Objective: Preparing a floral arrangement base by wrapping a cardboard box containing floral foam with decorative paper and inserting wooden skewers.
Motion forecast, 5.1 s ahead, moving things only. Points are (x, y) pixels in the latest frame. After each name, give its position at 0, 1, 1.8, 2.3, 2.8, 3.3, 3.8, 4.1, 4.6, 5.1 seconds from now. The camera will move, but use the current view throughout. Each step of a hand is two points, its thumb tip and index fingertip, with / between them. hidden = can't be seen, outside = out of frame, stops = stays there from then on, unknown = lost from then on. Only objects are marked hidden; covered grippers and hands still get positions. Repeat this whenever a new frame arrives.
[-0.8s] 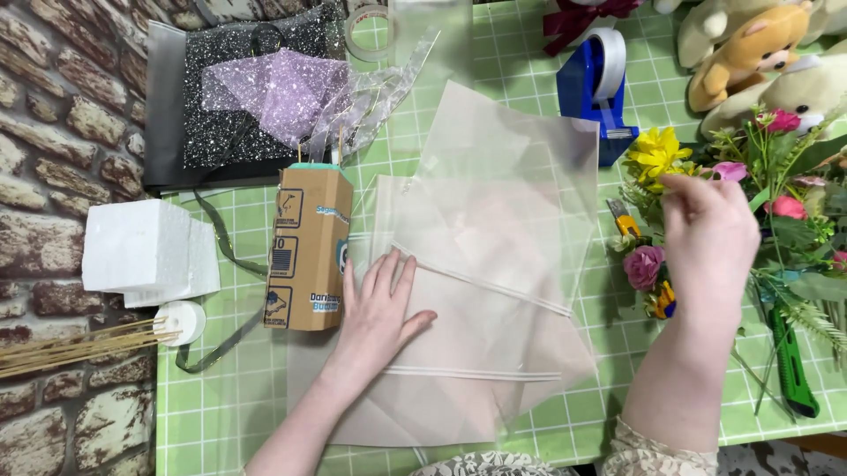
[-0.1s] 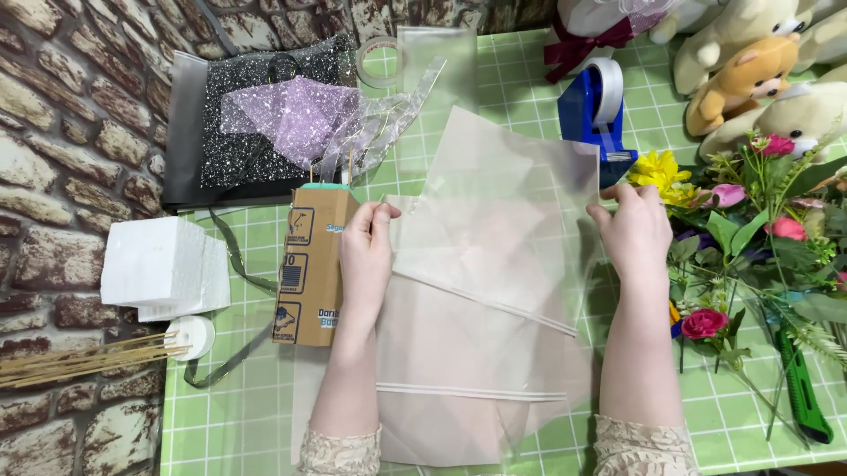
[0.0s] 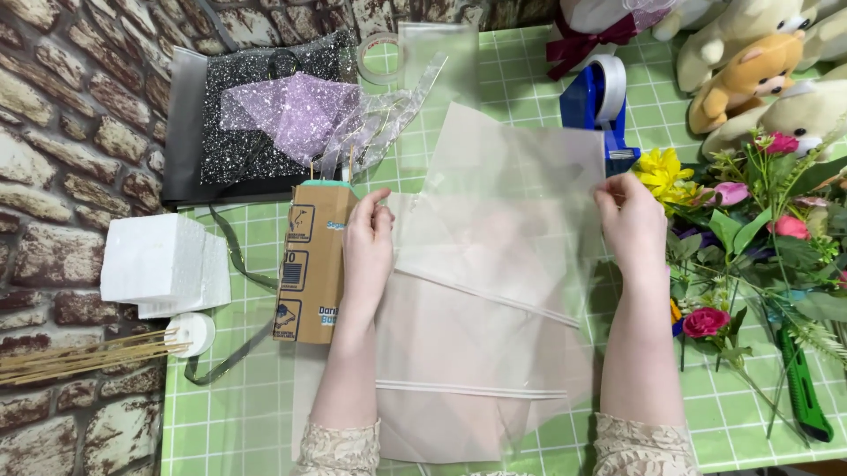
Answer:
frosted pale pink wrapping sheet with white stripe: (510, 212) (675, 203) (581, 256) (522, 314) (499, 317) (487, 298) (473, 260) (477, 261) (476, 266) (471, 268)
frosted pale pink wrapping sheet with white stripe: (470, 309) (442, 308) (437, 320) stops
left hand: (380, 211)/(388, 192) (427, 239)/(421, 244) (476, 252)/(479, 235) (409, 250)/(398, 253) (470, 275)/(479, 289) (420, 255)/(443, 263) (394, 238)/(424, 224) (388, 239)/(419, 226) (387, 245)/(416, 238) (377, 250)/(408, 242)
right hand: (601, 193)/(600, 194) (809, 175)/(821, 166) (671, 192)/(685, 173) (717, 342)/(694, 348) (495, 253)/(500, 219) (649, 187)/(637, 173) (664, 210)/(660, 207) (672, 206)/(644, 207) (662, 205)/(655, 204) (681, 226)/(666, 204)

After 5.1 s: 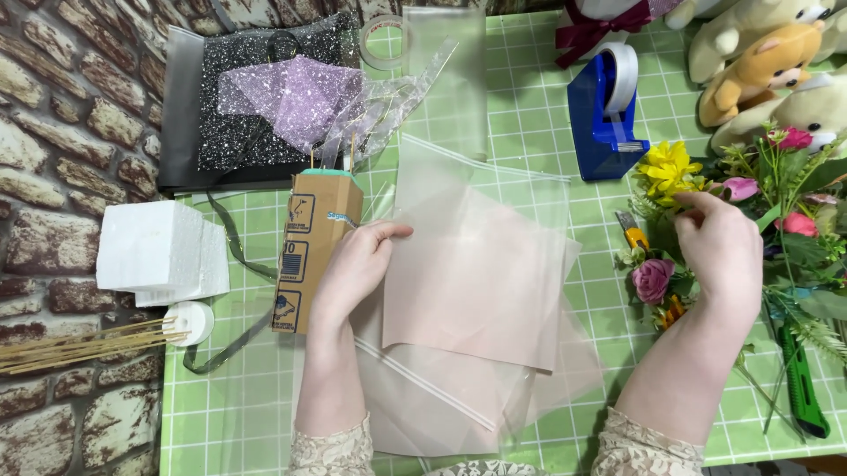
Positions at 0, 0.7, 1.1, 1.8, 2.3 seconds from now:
frosted pale pink wrapping sheet with white stripe: (476, 262) (481, 259) (482, 263) (486, 258) (500, 264)
left hand: (381, 242)/(412, 234) (381, 254)/(417, 238) (396, 256)/(418, 240) (394, 276)/(411, 257) (414, 317)/(435, 295)
right hand: (690, 223)/(676, 200) (595, 208)/(601, 224) (568, 223)/(585, 222) (559, 227)/(568, 213) (557, 229)/(557, 213)

